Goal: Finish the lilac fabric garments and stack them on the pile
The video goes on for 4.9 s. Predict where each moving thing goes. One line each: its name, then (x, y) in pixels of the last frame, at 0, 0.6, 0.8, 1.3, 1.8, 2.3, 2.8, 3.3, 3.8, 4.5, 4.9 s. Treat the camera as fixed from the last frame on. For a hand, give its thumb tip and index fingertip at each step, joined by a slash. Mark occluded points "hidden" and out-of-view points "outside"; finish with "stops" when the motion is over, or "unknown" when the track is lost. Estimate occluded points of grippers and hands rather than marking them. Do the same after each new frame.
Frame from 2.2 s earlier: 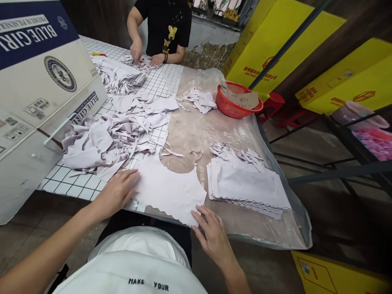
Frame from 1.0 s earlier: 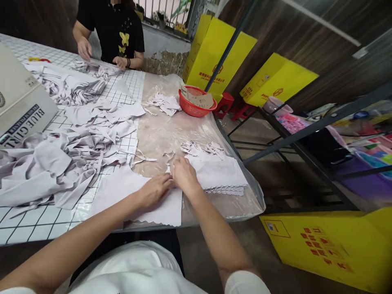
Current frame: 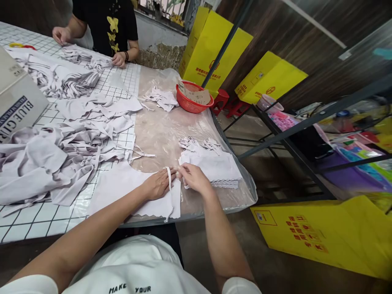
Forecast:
left hand: (171, 185)/(178, 176) (172, 186)/(179, 175) (171, 187)/(176, 179) (171, 186)/(178, 177) (167, 180)/(172, 179) (158, 184)/(158, 185) (159, 184)/(159, 185) stops
right hand: (176, 167)/(175, 174) (168, 177)/(172, 182) (166, 180)/(173, 182) (177, 215)/(177, 223) (176, 173)/(172, 173) (164, 178)/(162, 181) (163, 181)/(161, 184) stops

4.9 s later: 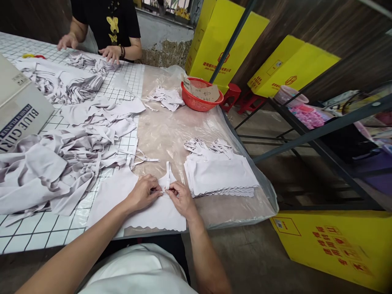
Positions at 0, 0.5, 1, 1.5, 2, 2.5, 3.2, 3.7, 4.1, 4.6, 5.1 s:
lilac scalloped camisole: (140, 207) (139, 206) (139, 206) (140, 208) (141, 204) (141, 202) (133, 208) (138, 207) (134, 197) (139, 204) (134, 197)
left hand: (163, 191)/(159, 195) (162, 191)/(159, 195) (162, 192)/(157, 196) (161, 188)/(160, 187) (129, 183)/(137, 179) (131, 184)/(139, 177) (132, 184)/(139, 176) (127, 184)/(137, 170) (125, 182)/(135, 169) (124, 180)/(135, 165) (123, 179)/(133, 165)
right hand: (166, 190)/(166, 193) (165, 191)/(166, 195) (164, 191)/(161, 195) (176, 191)/(171, 188) (142, 172)/(140, 173) (129, 162)/(131, 163) (115, 157)/(125, 161) (117, 188)/(129, 188) (110, 223)/(124, 221) (116, 173)/(127, 178) (119, 218)/(123, 222)

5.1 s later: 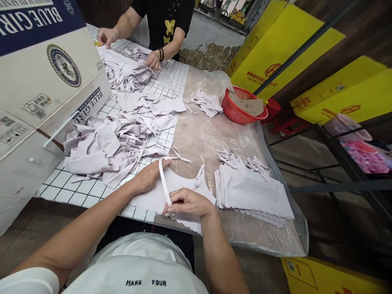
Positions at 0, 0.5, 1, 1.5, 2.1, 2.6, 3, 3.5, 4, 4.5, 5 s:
lilac scalloped camisole: (172, 192) (181, 198) (191, 203) (186, 199) (184, 200) (184, 201) (184, 200) (182, 203) (189, 208) (194, 231) hidden
left hand: (160, 171)/(171, 161) (163, 167)/(166, 166) (174, 168)/(169, 172) (162, 178)/(160, 173) (167, 181)/(164, 182) (169, 181)/(164, 183) (168, 180)/(160, 184) (165, 178)/(158, 181) (145, 180)/(139, 175) (144, 198)/(128, 202) (172, 154)/(159, 143)
right hand: (166, 209)/(162, 212) (170, 162)/(166, 169) (172, 161)/(167, 167) (169, 164)/(170, 169) (169, 178)/(176, 181) (170, 178)/(176, 181) (166, 178)/(173, 181) (164, 174)/(171, 178) (203, 197)/(204, 200) (213, 229)/(216, 237) (272, 185)/(274, 184)

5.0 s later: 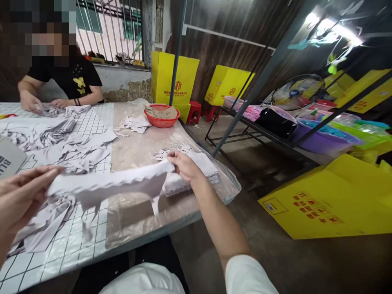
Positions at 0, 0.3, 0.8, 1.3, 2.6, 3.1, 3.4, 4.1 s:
lilac scalloped camisole: (113, 184) (155, 113) (184, 148) (191, 163) (183, 167) (169, 169) stops
lilac scalloped camisole: hidden hidden hidden hidden hidden (75, 168) (84, 138) (106, 206)
left hand: (64, 172)/(59, 171) (118, 109)/(119, 106) (161, 147)/(160, 145) (169, 174)/(168, 175) (171, 174)/(169, 164) (73, 163)/(83, 164) (61, 111)/(71, 119) (100, 177)/(97, 186)
right hand: (163, 157)/(168, 156) (184, 112)/(185, 111) (200, 139)/(203, 138) (212, 162)/(213, 163) (200, 155)/(201, 150) (127, 177)/(124, 175) (96, 169)/(102, 157) (115, 182)/(119, 171)

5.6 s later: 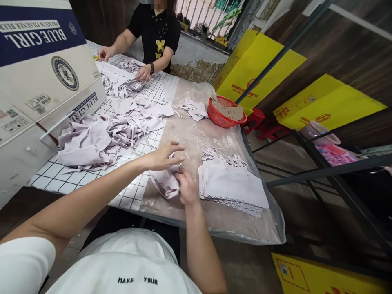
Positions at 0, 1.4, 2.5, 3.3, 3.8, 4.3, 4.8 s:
lilac scalloped camisole: (167, 177) (163, 189) (164, 145) (163, 175) (163, 173) (165, 170) (156, 179)
left hand: (186, 160)/(186, 152) (136, 165)/(134, 168) (128, 126)/(128, 127) (136, 168)/(129, 169) (142, 162)/(132, 159) (141, 171)/(134, 174) (133, 174)/(118, 177)
right hand: (173, 168)/(167, 167) (200, 204)/(196, 204) (206, 157)/(207, 146) (197, 188)/(191, 184) (198, 165)/(196, 165) (183, 182)/(186, 178) (194, 200)/(192, 198)

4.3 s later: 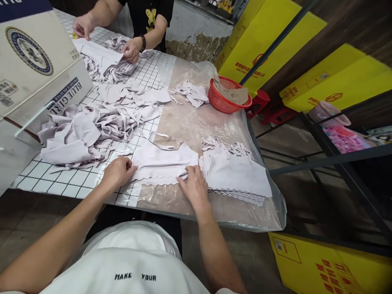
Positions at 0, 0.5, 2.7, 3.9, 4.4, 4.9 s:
lilac scalloped camisole: (162, 164) (152, 175) (149, 182) (152, 185) (150, 183) (146, 183)
left hand: (136, 166)/(129, 170) (125, 171)/(110, 174) (119, 187)/(111, 189) (109, 180)/(104, 189) (134, 187)/(136, 172) (180, 178)/(185, 171)
right hand: (182, 175)/(185, 171) (194, 194)/(191, 192) (191, 195)/(189, 198) (191, 192)/(192, 200) (177, 193)/(181, 180) (173, 151)/(174, 143)

